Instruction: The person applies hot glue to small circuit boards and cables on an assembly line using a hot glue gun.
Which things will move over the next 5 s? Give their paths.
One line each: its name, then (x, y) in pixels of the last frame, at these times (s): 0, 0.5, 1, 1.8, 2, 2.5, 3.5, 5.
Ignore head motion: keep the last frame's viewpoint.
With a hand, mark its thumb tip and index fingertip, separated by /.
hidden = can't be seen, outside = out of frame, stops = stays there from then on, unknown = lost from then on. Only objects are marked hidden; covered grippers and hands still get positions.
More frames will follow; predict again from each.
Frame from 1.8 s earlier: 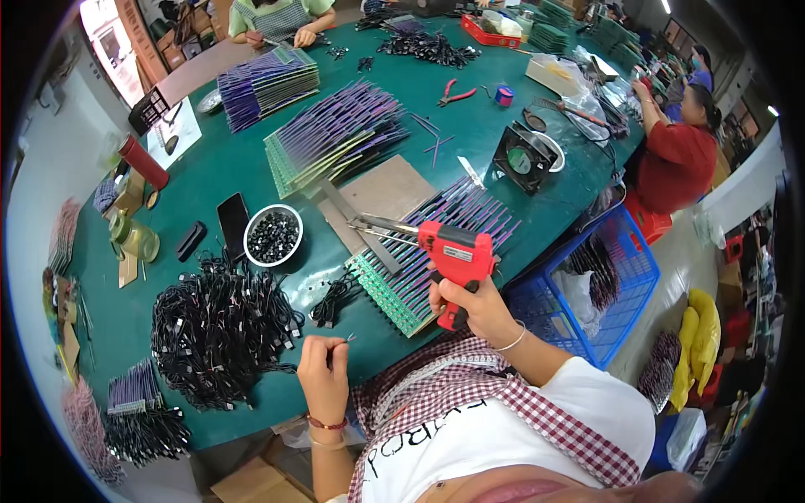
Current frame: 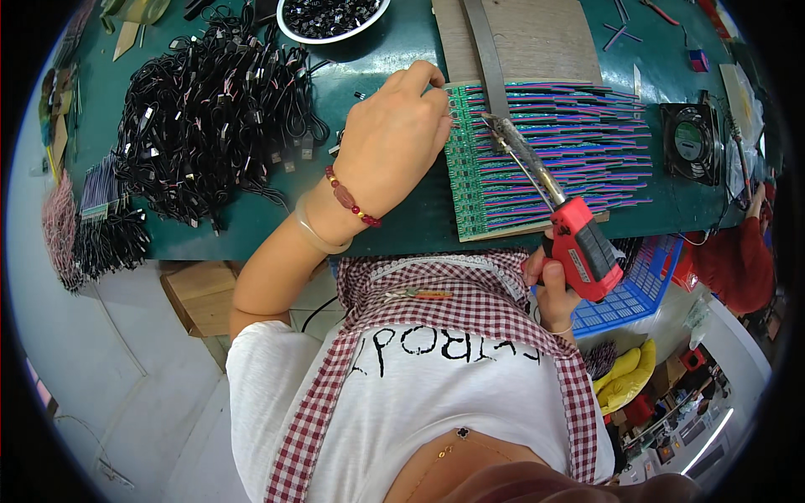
red soldering gun: (579, 241) (565, 236) (576, 242) (565, 242) (580, 246) (593, 240) (725, 243) (735, 266)
right hand: (547, 261)/(542, 241) (532, 262)/(537, 227) (539, 265)/(543, 230) (531, 267)/(535, 238) (543, 268)/(548, 233) (564, 261)/(560, 225) (713, 225)/(704, 227) (726, 257)/(722, 228)

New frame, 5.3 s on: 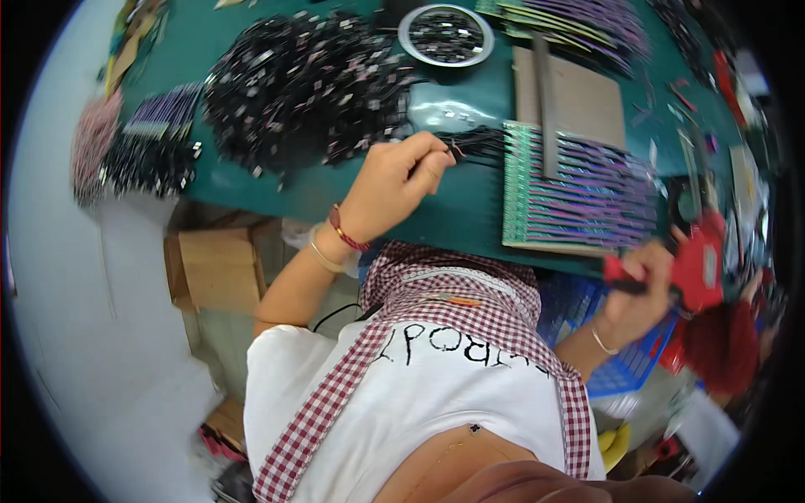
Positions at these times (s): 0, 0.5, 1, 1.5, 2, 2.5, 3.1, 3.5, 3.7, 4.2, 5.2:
red soldering gun: (697, 262) (591, 187) (592, 189) (599, 198) (592, 195) (598, 196) (624, 240) (585, 270) (581, 269) (584, 272) (582, 277)
black USB cable: (443, 150) (490, 215) (492, 223) (497, 224) (504, 232) (495, 223) hidden hidden hidden hidden hidden
left hand: (442, 158)/(440, 167) (519, 212)/(506, 217) (512, 221)/(504, 218) (515, 224)/(509, 220) (519, 228)/(511, 223) (515, 220)/(511, 215) (508, 165)/(508, 161) stops
right hand: (662, 259)/(674, 233) (544, 209)/(551, 199) (536, 220)/(551, 195) (542, 221)/(546, 214) (541, 223)/(552, 202) (538, 218)/(548, 202) (586, 251)/(597, 227) (556, 283)/(564, 266) (548, 285)/(558, 268) (553, 285)/(562, 264) (552, 289)/(559, 274)

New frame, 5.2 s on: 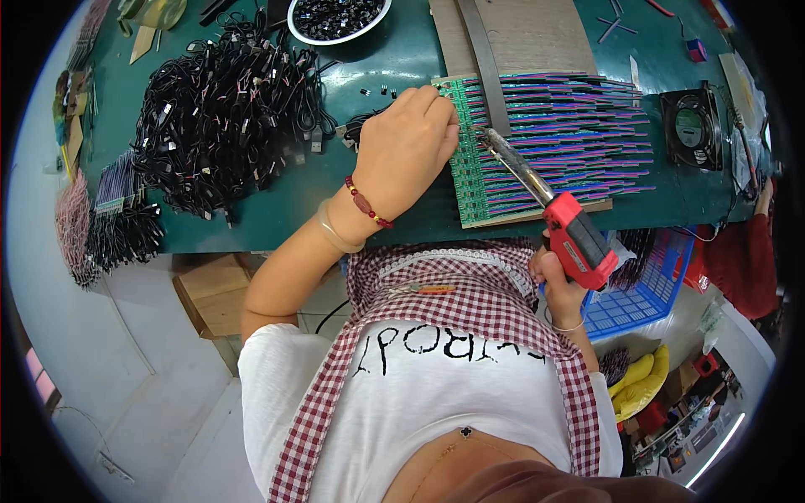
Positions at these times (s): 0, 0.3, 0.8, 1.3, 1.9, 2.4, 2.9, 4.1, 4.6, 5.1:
red soldering gun: (575, 234) (568, 232) (580, 230) (611, 206) (638, 194) (634, 179) (638, 177) (596, 140) (579, 142) (552, 170)
black USB cable: hidden hidden hidden hidden (272, 118) (236, 126) hidden (423, 140) (426, 157) (444, 180)
left hand: (448, 126)/(444, 123) (448, 124)/(444, 122) (444, 130)/(439, 128) (411, 128)/(407, 100) (269, 122)/(260, 91) (232, 114)/(235, 109) (231, 139)/(224, 132) (440, 137)/(446, 126) (428, 151)/(408, 123) (478, 224)/(468, 217)
right hand: (541, 254)/(547, 233) (539, 252)/(546, 229) (546, 247)/(549, 242) (583, 223)/(583, 202) (613, 210)/(606, 185) (610, 196)/(603, 173) (614, 195)/(608, 172) (519, 182)/(541, 131) (513, 185)/(530, 144) (500, 215)/(505, 200)

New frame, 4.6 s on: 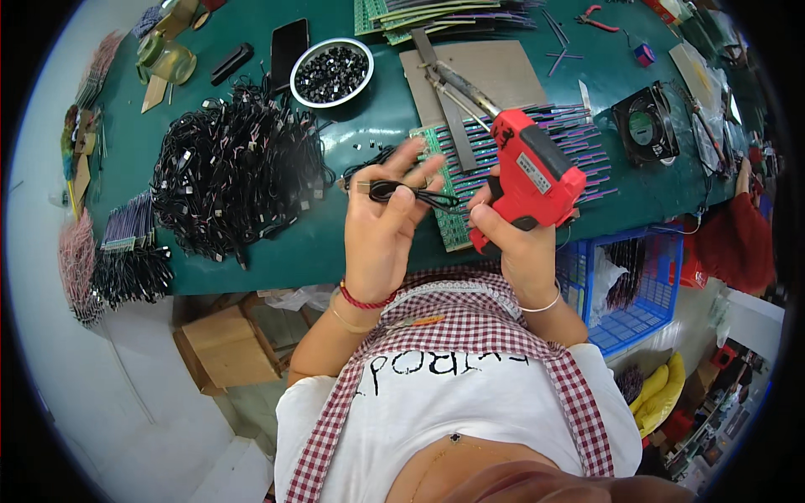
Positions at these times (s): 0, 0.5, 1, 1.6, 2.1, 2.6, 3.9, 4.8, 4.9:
red soldering gun: (530, 163) (511, 191) (521, 164) (523, 184) (520, 173) (533, 176) (552, 254) stops
black USB cable: (405, 192) (422, 212) (436, 229) (427, 240) (428, 242) hidden hidden hidden hidden
left hand: (406, 187)/(390, 167) (456, 247)/(447, 242) (439, 215)/(441, 237) (453, 227)/(450, 231) (451, 227)/(443, 227) (432, 197)/(431, 192) (430, 178)/(426, 173) stops
right hand: (479, 209)/(491, 174) (472, 236)/(476, 224) (476, 213)/(486, 180) (471, 224)/(474, 216) (471, 222)/(475, 204) (492, 220)/(501, 206) (523, 277)/(525, 252) stops

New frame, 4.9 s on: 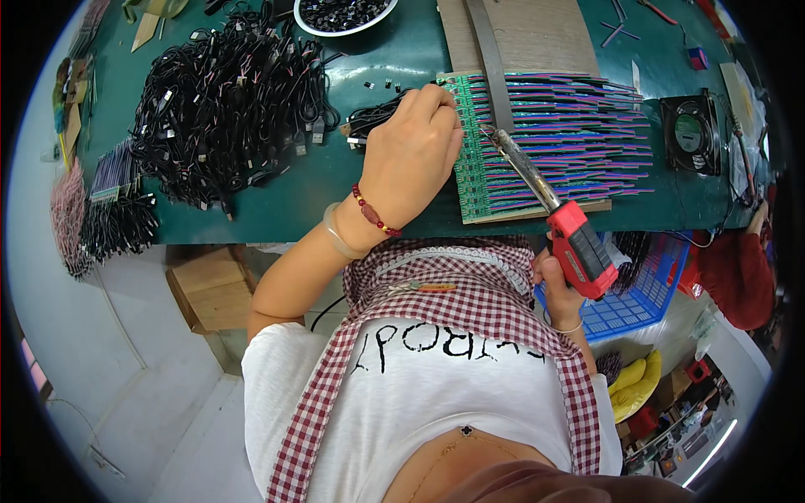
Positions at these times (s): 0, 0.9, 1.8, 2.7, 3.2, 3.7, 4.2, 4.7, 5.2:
red soldering gun: (577, 243) (561, 250) (631, 229) (572, 149) (573, 182) (578, 154) (596, 171) (576, 246) (565, 249)
black USB cable: hidden hidden hidden (426, 196) (443, 208) (445, 211) hidden hidden hidden
left hand: (454, 131)/(450, 128) (455, 130)/(451, 126) (324, 92)/(306, 77) (462, 185)/(455, 189) (480, 205)/(476, 203) (473, 206)/(470, 199) (453, 158)/(453, 150) (459, 145)/(457, 138) (459, 143)/(457, 137)
right hand: (540, 260)/(547, 232) (528, 266)/(531, 260) (605, 239)/(600, 207) (496, 189)/(501, 165) (506, 198)/(509, 185) (505, 203)/(529, 152) (533, 200)/(556, 173) (544, 264)/(552, 236) (533, 267)/(542, 243)

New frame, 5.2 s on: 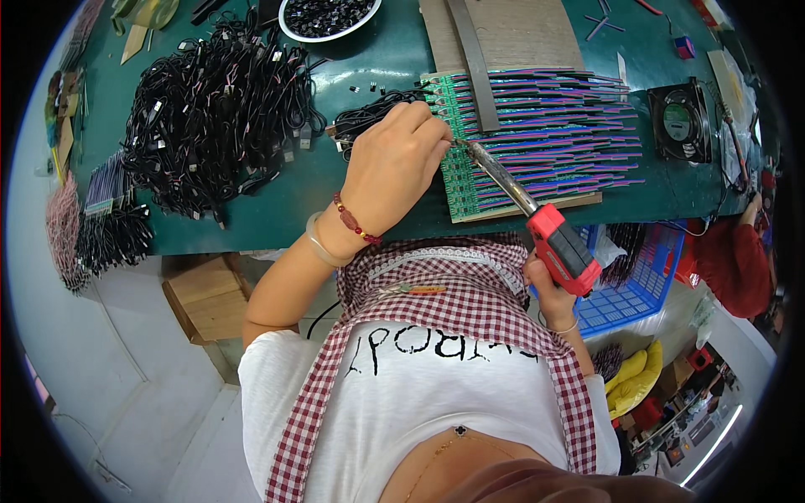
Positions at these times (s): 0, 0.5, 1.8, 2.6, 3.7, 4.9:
red soldering gun: (557, 244) (552, 247) (558, 250) (566, 252) (616, 195) (624, 186)
right hand: (525, 264)/(533, 239) (519, 270)/(529, 253) (525, 267)/(526, 268) (533, 273)/(537, 240) (594, 215)/(581, 186) (601, 201)/(585, 174)

